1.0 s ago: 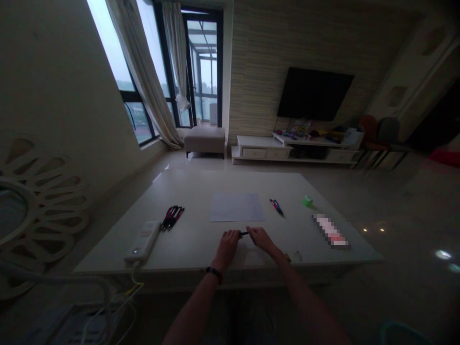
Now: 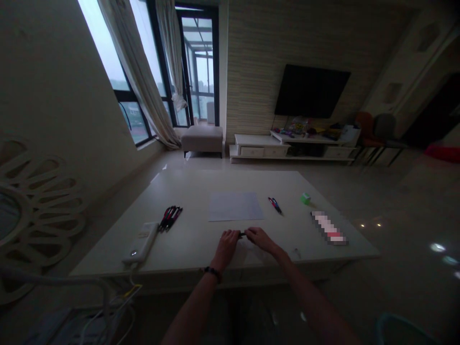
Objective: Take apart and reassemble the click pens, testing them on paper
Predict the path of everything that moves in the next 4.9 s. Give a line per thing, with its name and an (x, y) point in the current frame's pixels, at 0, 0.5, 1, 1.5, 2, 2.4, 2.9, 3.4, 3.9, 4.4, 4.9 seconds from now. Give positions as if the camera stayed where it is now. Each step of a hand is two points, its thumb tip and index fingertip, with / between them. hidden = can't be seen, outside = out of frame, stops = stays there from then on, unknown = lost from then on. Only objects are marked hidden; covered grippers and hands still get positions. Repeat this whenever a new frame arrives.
black and white click pen: (243, 234) (232, 226) (279, 225) (267, 202) (255, 193) (258, 199) (258, 200) (257, 200) (271, 196) (276, 203) hidden
left hand: (241, 238)/(241, 238) (235, 223)/(236, 223) (241, 228)/(242, 227) (228, 226)/(229, 218) (227, 226)/(229, 218) (228, 226)/(229, 217) (228, 225)/(229, 217) (227, 226)/(229, 217) (227, 226)/(229, 218) (227, 226)/(229, 218) (175, 220)/(173, 219)
right hand: (245, 231)/(249, 239) (245, 248)/(248, 232) (284, 209)/(278, 215) (275, 190)/(273, 199) (260, 187)/(255, 191) (251, 195)/(248, 199) (251, 201)/(250, 204) (250, 201)/(249, 205) (268, 199)/(271, 191) (283, 204)/(284, 203) (295, 225)/(295, 224)

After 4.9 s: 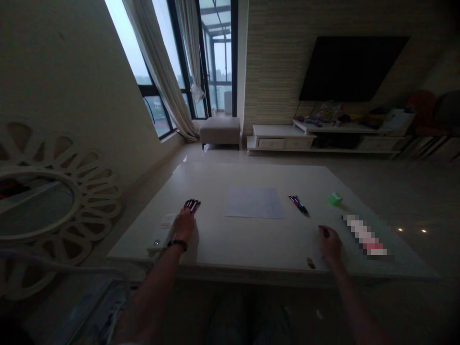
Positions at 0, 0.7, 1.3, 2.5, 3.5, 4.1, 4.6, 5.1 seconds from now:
black and white click pen: hidden (219, 211) (260, 231) stops
left hand: (193, 213)/(191, 211) (229, 214)/(229, 217) (252, 235)/(255, 231) (255, 236)/(257, 242) (251, 235)/(256, 235) stops
right hand: (321, 228)/(320, 226) (281, 232)/(279, 238) (267, 229)/(268, 239) unknown

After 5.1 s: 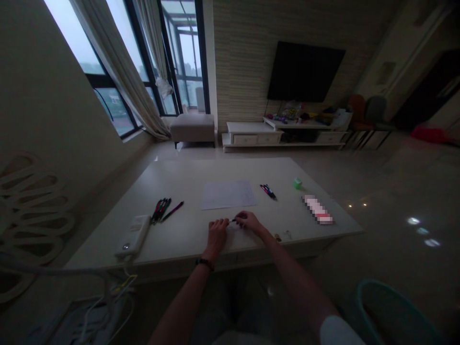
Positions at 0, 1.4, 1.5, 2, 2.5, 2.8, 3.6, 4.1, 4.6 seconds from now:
black and white click pen: (234, 220) (251, 205) (252, 208) (242, 210) stops
left hand: (226, 226)/(229, 223) (228, 224)/(229, 226) (227, 224)/(229, 226) (228, 226)/(230, 226) (225, 227)/(229, 225) (226, 228)/(229, 226) (231, 225)/(233, 221) (187, 227)/(187, 223) (229, 220)/(231, 219)
right hand: (236, 217)/(237, 219) (253, 204)/(251, 206) (254, 206)/(253, 207) (242, 208)/(241, 209) (246, 211)/(246, 212) (240, 215)/(238, 214) (256, 209)/(255, 209) (289, 215)/(288, 214) (285, 214)/(285, 213)

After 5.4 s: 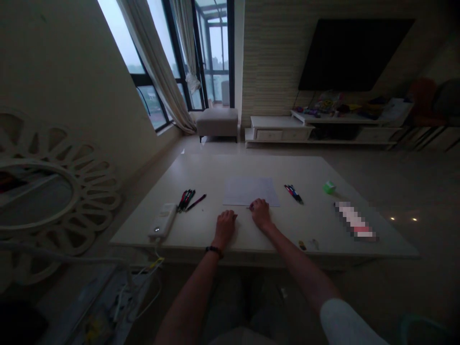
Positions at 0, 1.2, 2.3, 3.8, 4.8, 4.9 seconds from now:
black and white click pen: (252, 206) (261, 205) hidden hidden (258, 202) (258, 202)
right hand: (251, 207)/(251, 207) (247, 208)/(246, 205) (252, 209)/(250, 211) (258, 224)/(243, 210) (256, 203)/(254, 202) (256, 201)/(254, 199)

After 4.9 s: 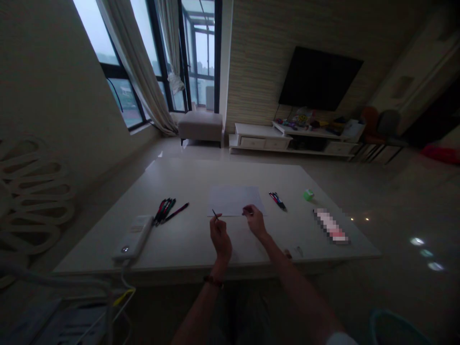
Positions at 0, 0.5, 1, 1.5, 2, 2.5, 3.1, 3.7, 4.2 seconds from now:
black and white click pen: (247, 213) (252, 222) (252, 222) (252, 222) (252, 222) (253, 217) (255, 215) (251, 216) (241, 224)
thin pen refill: (215, 215) (238, 221) (247, 226) (247, 224) (246, 224) (235, 219) (236, 217) (238, 220) hidden
left hand: (221, 221)/(221, 217) (237, 230)/(241, 230) (247, 235)/(249, 236) (247, 233)/(249, 233) (247, 233)/(249, 234) (234, 227)/(236, 228) (232, 223)/(232, 222) (234, 226)/(234, 225) (237, 230)/(236, 227)
right hand: (244, 211)/(242, 209) (254, 213)/(251, 208) (256, 220)/(255, 217) (257, 218)/(255, 214) (253, 219)/(251, 214) (256, 218)/(256, 214) (257, 216)/(256, 214) (253, 216)/(252, 214) (244, 223)/(244, 226)

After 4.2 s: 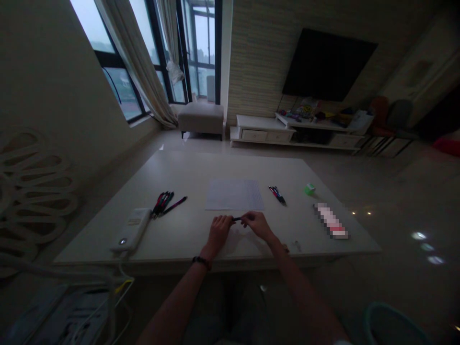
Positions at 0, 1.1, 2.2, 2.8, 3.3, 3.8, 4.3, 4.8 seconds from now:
black and white click pen: (239, 218) (240, 222) (239, 221) (240, 222) (240, 223) (240, 222) (240, 222) (222, 210)
left hand: (234, 224)/(233, 221) (235, 225)/(235, 224) (235, 226)/(235, 224) (236, 228)/(236, 225) (237, 227)/(237, 225) (237, 227)/(236, 226) (237, 226)/(236, 225) (224, 212)/(225, 211)
right hand: (241, 217)/(241, 221) (243, 218)/(245, 223) (244, 218)/(246, 228) (243, 220)/(245, 229) (244, 221)/(245, 229) (244, 221)/(246, 230) (246, 221)/(246, 231) (238, 232)/(238, 225)

